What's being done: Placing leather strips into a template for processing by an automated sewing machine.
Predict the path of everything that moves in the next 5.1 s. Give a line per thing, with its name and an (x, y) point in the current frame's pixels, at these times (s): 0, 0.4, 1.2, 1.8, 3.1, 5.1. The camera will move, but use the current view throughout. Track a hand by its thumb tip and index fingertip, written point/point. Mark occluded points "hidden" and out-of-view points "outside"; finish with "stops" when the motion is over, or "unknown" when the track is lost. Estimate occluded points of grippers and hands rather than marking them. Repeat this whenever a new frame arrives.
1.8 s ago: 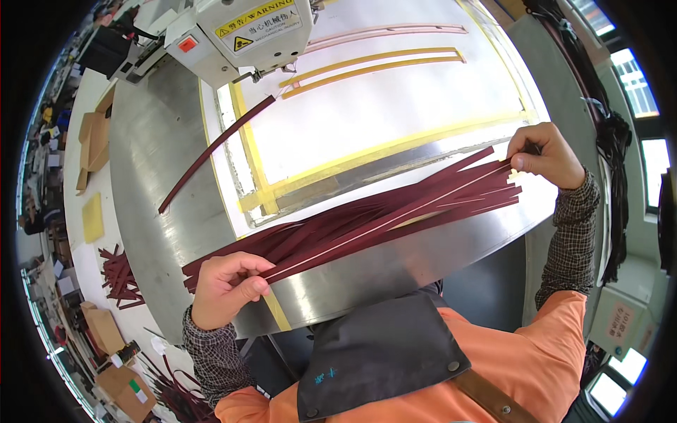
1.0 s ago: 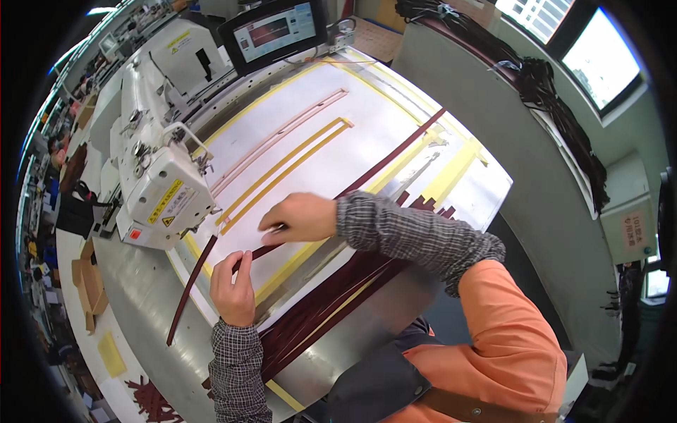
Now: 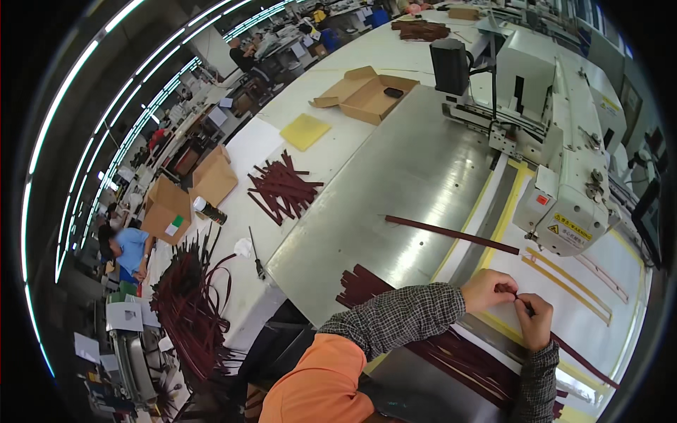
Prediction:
maroon leather strip: (582, 362) (579, 357) (572, 344) (588, 343) (588, 332) (518, 329)
black thread snips: (528, 309) (531, 306) (518, 311) (546, 278) (545, 262) (559, 273)
left hand: (510, 299)/(513, 291) (512, 298)/(511, 296) (499, 298)/(502, 294) (514, 269)/(519, 264) (511, 262)/(528, 257) (511, 262)/(527, 258)
right hand: (518, 303)/(519, 299) (519, 300)/(521, 301) (509, 304)/(512, 300) (534, 278)/(536, 283) (534, 261)/(538, 266) (549, 268)/(553, 276)

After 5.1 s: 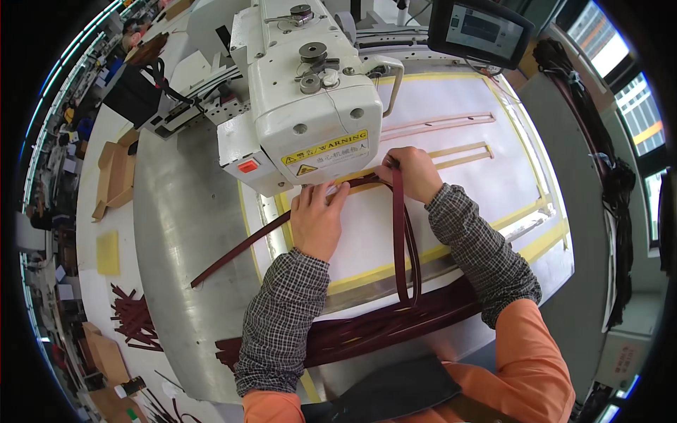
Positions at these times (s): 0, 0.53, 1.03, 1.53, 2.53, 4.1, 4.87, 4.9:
maroon leather strip: (400, 249) (397, 240) (390, 243) (383, 241) (374, 258) (370, 242) stops
black thread snips: (394, 164) (397, 164) (389, 173) (389, 176) (375, 210) (389, 172) stops
right hand: (378, 171)/(390, 171) (377, 171)/(388, 174) (376, 175)/(387, 177) (377, 177)/(386, 177) (383, 206)/(379, 196) (375, 175)/(382, 177) (369, 179)/(379, 177) (369, 179)/(378, 177)

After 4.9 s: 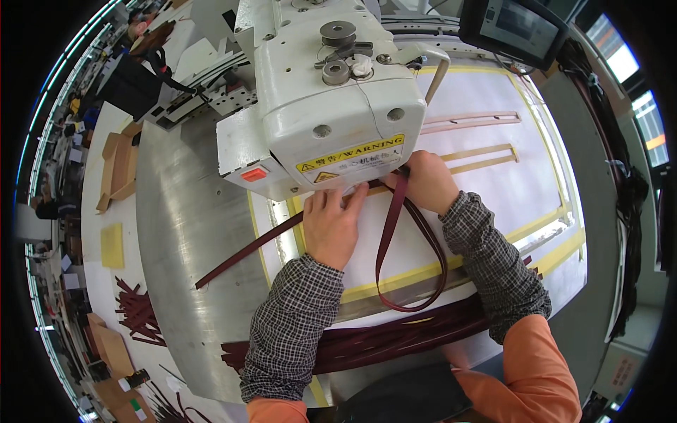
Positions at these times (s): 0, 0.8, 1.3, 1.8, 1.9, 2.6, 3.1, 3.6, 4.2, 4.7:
maroon leather strip: (383, 245) (384, 247) (390, 246) (381, 238) (391, 233) (430, 165) (430, 166) (423, 167) (429, 167) (421, 165)
black thread snips: (403, 170) (408, 169) (416, 171) (406, 169) (425, 164) (513, 151) hidden hidden hidden hidden
left hand: (348, 207)/(361, 186) (347, 207)/(361, 186) (347, 208)/(361, 185) (348, 205)/(361, 184) (345, 205)/(358, 186) (339, 202)/(350, 184) (335, 203)/(348, 184) (343, 200)/(354, 182) (349, 206)/(353, 183) (349, 206)/(349, 187)
right hand: (387, 177)/(396, 174) (387, 178)/(399, 176) (400, 172)/(409, 173) (398, 171)/(411, 169) (413, 168)/(427, 164) (500, 153)/(509, 146) (501, 174)/(498, 151) (468, 171)/(479, 153) (365, 213)/(372, 183) (368, 204)/(373, 176)

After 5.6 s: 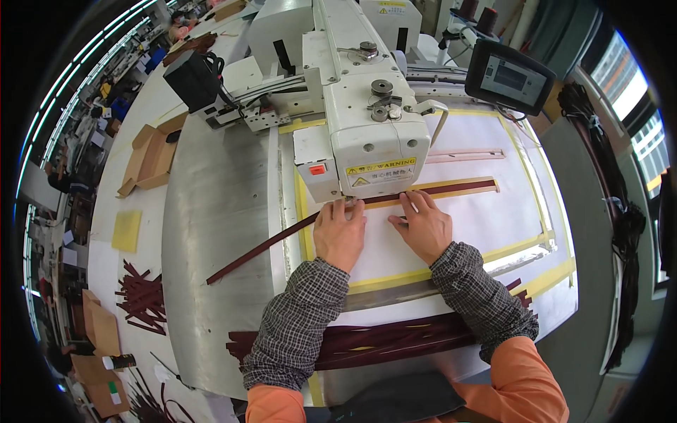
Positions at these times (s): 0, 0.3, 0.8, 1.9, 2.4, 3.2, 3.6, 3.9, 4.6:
maroon leather strip: (423, 192) (416, 193) (399, 196) (373, 200) (352, 202) (321, 208) (314, 210) (314, 209) (344, 204)
left hand: (360, 219)/(360, 201) (354, 219)/(354, 204) (366, 220)/(362, 202) (365, 216)/(364, 200) (364, 216)/(362, 200) (367, 218)/(367, 199) (356, 221)/(360, 201) (356, 219)/(358, 200) (382, 218)/(383, 205)
right hand: (392, 220)/(403, 197) (389, 221)/(400, 196) (391, 223)/(405, 195) (400, 219)/(410, 194) (395, 220)/(408, 195) (386, 225)/(393, 203) (380, 229)/(384, 205) (379, 229)/(384, 205) (424, 196)/(421, 182)

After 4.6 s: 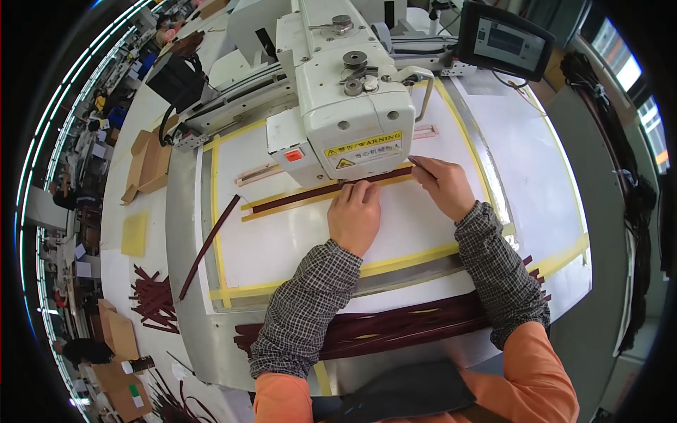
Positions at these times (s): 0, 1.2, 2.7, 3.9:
maroon leather strip: (331, 189) (334, 187) (420, 166) (388, 173)
left hand: (373, 201)/(373, 188) (347, 208)/(344, 206) (362, 213)/(363, 207) (348, 197)/(339, 181)
right hand: (416, 174)/(411, 160) (406, 166)/(415, 160) (389, 194)/(391, 173) (408, 184)/(412, 163)

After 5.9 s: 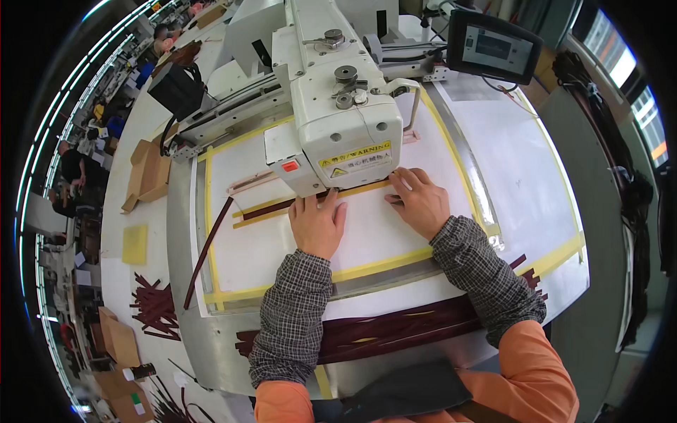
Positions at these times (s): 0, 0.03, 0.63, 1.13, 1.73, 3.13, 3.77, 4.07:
maroon leather strip: (317, 196) (318, 196) (297, 201) (290, 203) (270, 233) (351, 255) (327, 229) (280, 231)
short maroon leather strip: (204, 250) (204, 250) (204, 250) (188, 263) (171, 275) hidden hidden hidden
black thread snips: hidden hidden hidden (391, 205) (461, 185) (414, 277) (427, 297) (415, 301)
left hand: (341, 206)/(333, 190) (342, 206)/(334, 190) (343, 207)/(337, 189) (202, 232)/(195, 218) (170, 276)/(170, 275) (296, 306)/(291, 294) (315, 240)/(318, 232) (272, 243)/(274, 233)
right hand: (391, 197)/(395, 177) (389, 198)/(393, 177) (378, 207)/(377, 187) (386, 201)/(385, 189) (450, 188)/(450, 175) (399, 288)/(395, 271) (419, 307)/(417, 300) (408, 309)/(411, 302)

